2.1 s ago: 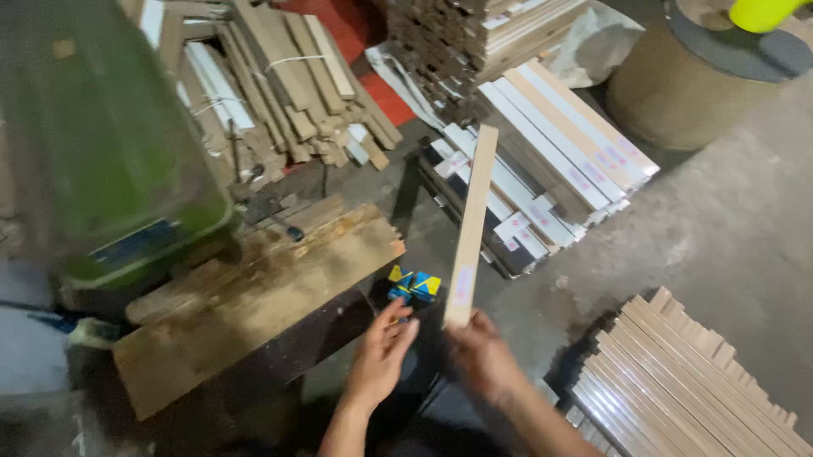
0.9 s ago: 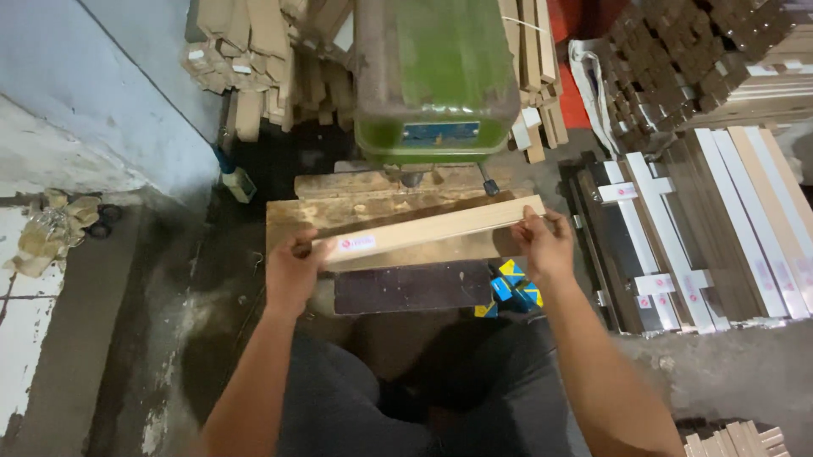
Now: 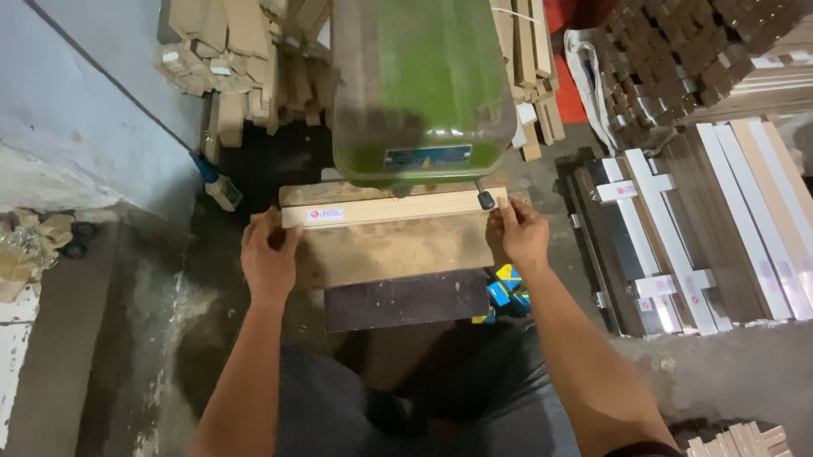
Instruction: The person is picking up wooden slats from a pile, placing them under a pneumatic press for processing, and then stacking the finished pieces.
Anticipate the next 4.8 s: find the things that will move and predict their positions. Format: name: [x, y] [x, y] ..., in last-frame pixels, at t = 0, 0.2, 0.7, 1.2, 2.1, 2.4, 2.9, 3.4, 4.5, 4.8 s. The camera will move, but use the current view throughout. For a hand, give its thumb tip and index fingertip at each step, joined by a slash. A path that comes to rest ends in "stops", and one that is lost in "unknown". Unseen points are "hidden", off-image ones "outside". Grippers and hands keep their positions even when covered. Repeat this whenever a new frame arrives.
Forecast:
press feed lever with black knobs: [485, 198] [485, 198] [485, 198] [485, 198] hidden hidden [462, 193] [499, 179] [487, 198] [487, 198]
left hand: [294, 226]/[271, 211] [298, 233]/[281, 219] [297, 229]/[276, 227] [301, 236]/[267, 208] [381, 217]/[379, 208] [379, 219]/[379, 209] [376, 220]/[376, 211] [379, 220]/[376, 207] [368, 225]/[381, 205] [376, 221]/[382, 207]
right hand: [505, 202]/[505, 205] [509, 199]/[506, 202] [508, 205]/[506, 206] [508, 206]/[507, 203] [466, 172]/[463, 188] [461, 103]/[456, 105] [523, 112]/[508, 95] [503, 195]/[497, 180] [504, 83]/[498, 60] [486, 149]/[497, 137]

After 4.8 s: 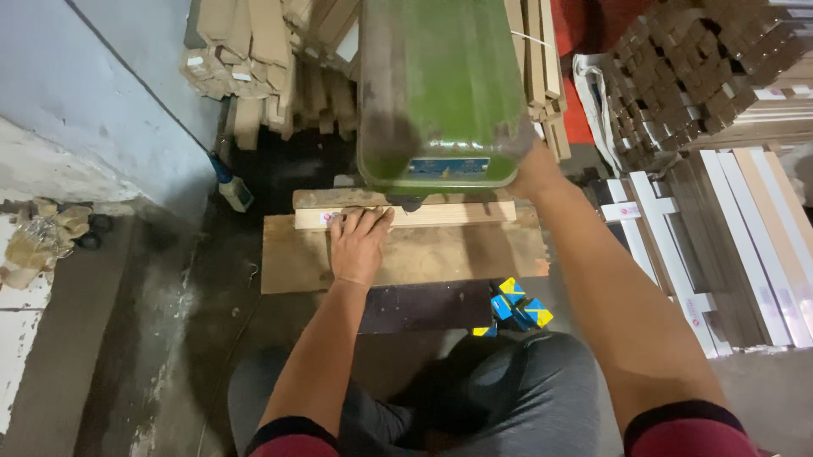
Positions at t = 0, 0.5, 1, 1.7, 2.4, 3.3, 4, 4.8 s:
light wooden slat with sticker: [405, 216] [410, 215] [432, 222] [456, 214] [453, 212] [456, 214] stops
press feed lever with black knobs: [495, 211] [494, 211] [494, 211] [494, 211] [491, 209] [495, 210] [512, 192] [488, 212]
left hand: [384, 229]/[391, 215] [333, 223]/[317, 210] [327, 224]/[325, 227] [348, 224]/[350, 219] [394, 225]/[387, 213] [371, 231]/[390, 215] [388, 228]/[386, 215] [373, 231]/[391, 212]
right hand: [496, 164]/[507, 153] [515, 210]/[521, 218] [539, 221]/[536, 226] [556, 217]/[560, 217] [505, 213]/[491, 213] [516, 81]/[512, 82] [515, 207]/[514, 195] [534, 98]/[531, 99]

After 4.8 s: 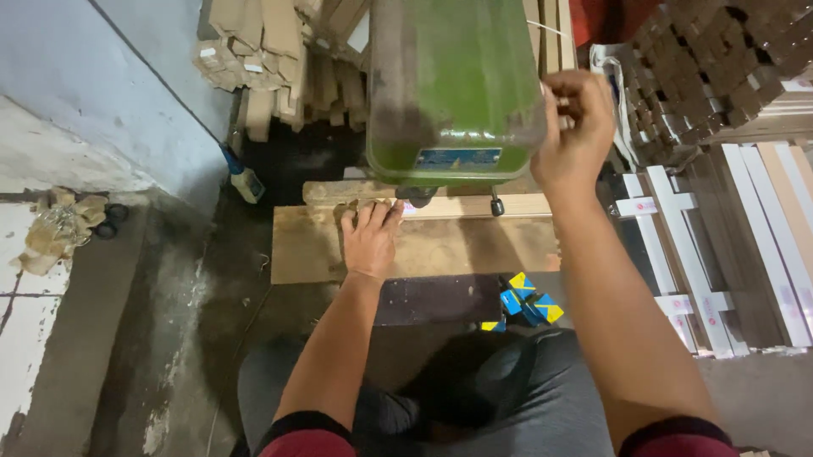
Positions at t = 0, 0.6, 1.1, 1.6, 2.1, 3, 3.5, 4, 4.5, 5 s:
light wooden slat with sticker: [467, 207] [468, 208] [468, 206] [510, 210] stops
press feed lever with black knobs: [497, 204] [505, 206] [500, 204] [500, 204] [500, 204] [508, 204] [501, 203] [521, 180] [524, 180] [544, 143]
left hand: [380, 223]/[398, 204] [405, 226]/[400, 207] [361, 218]/[360, 215] [403, 212]/[402, 211] [402, 211]/[400, 210] [404, 213]/[399, 212] [399, 218]/[401, 211] [399, 216]/[398, 212] stops
right hand: [546, 86]/[543, 87] [529, 209]/[519, 209] [572, 206]/[572, 211] [608, 215]/[612, 219] [606, 211]/[620, 211] [471, 114]/[475, 126] [542, 78]/[528, 59] [524, 203]/[521, 184] [525, 202]/[521, 184] [542, 151]/[542, 135]

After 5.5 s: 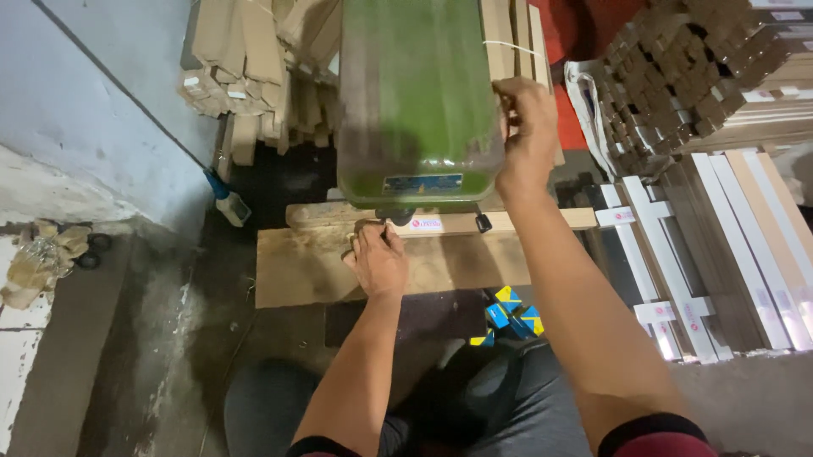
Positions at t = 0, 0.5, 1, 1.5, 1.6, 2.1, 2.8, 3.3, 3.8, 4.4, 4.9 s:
light wooden slat with sticker: [493, 222] [491, 222] [494, 224] [385, 243] [361, 242] [347, 229] stops
press feed lever with black knobs: [483, 221] [482, 221] [482, 221] [482, 221] [482, 221] [482, 221] [482, 221] [502, 211] [488, 217] [494, 204] [501, 193]
left hand: [388, 232]/[384, 237] [391, 232]/[382, 233] [388, 231]/[382, 232] [266, 257]/[259, 258] [244, 258]/[238, 261] [236, 243]/[234, 246] [388, 250]/[383, 227] [383, 251]/[384, 226] [381, 254]/[382, 224] [383, 256]/[386, 228] [383, 257]/[388, 228]
right hand: [497, 104]/[493, 90] [513, 224]/[494, 236] [590, 225]/[592, 225] [500, 238]/[494, 242] [468, 237]/[465, 241] [462, 229]/[458, 230] [488, 221]/[478, 233] [466, 196]/[462, 189] [502, 103]/[493, 86] [496, 219]/[495, 205] [503, 202]/[499, 197]

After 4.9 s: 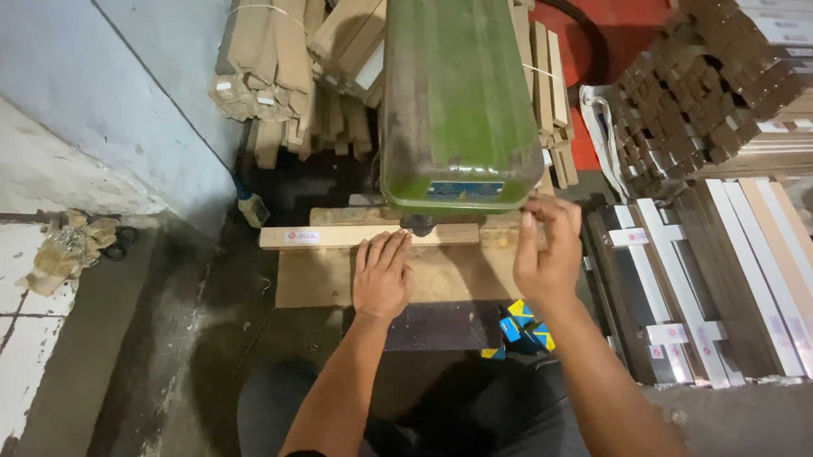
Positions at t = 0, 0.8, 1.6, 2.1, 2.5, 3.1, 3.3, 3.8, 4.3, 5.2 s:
light wooden slat with sticker: [370, 236] [371, 236] [369, 234] [323, 238] stops
press feed lever with black knobs: [530, 206] hidden [507, 232] [507, 232] [507, 232] [507, 232] [493, 230] [493, 230] [492, 230] [522, 213]
left hand: [403, 263]/[410, 236] [406, 263]/[409, 240] [274, 241]/[253, 243] [228, 244]/[212, 247] [223, 244]/[204, 241] [409, 262]/[406, 233] [409, 263]/[407, 236] [407, 267]/[408, 237] stops
right hand: [530, 215]/[526, 209] [518, 140]/[508, 126] [476, 236]/[479, 237] [430, 241]/[429, 241] [434, 239]/[431, 238] [520, 235]/[507, 259] [498, 230]/[498, 258] [485, 119]/[477, 122] [548, 159]/[541, 136] [526, 224]/[521, 217]

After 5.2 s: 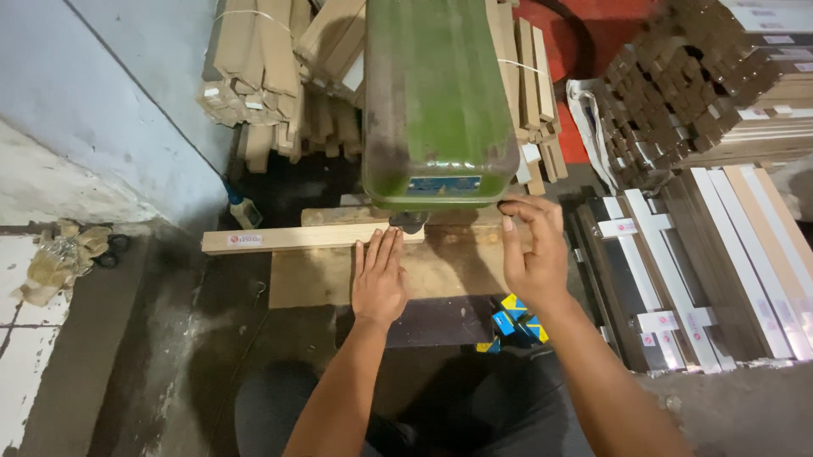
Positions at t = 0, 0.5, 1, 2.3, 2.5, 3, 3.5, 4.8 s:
light wooden slat with sticker: [313, 237] [314, 237] [314, 239] [411, 256] [460, 246] [478, 234] stops
press feed lever with black knobs: [506, 207] [477, 222] hidden [496, 227] stops
left hand: [400, 268]/[400, 232] [401, 266]/[401, 233] [399, 266]/[400, 234] [331, 274]/[298, 240] [376, 261]/[365, 241] [391, 246]/[388, 226] [388, 244]/[387, 225] [384, 243]/[384, 227]
right hand: [509, 217]/[504, 210] [523, 141]/[524, 132] [480, 145]/[477, 144] [520, 249]/[520, 252] [561, 237]/[565, 243] [571, 231]/[580, 234] [491, 227]/[490, 226] [489, 255]/[484, 246]

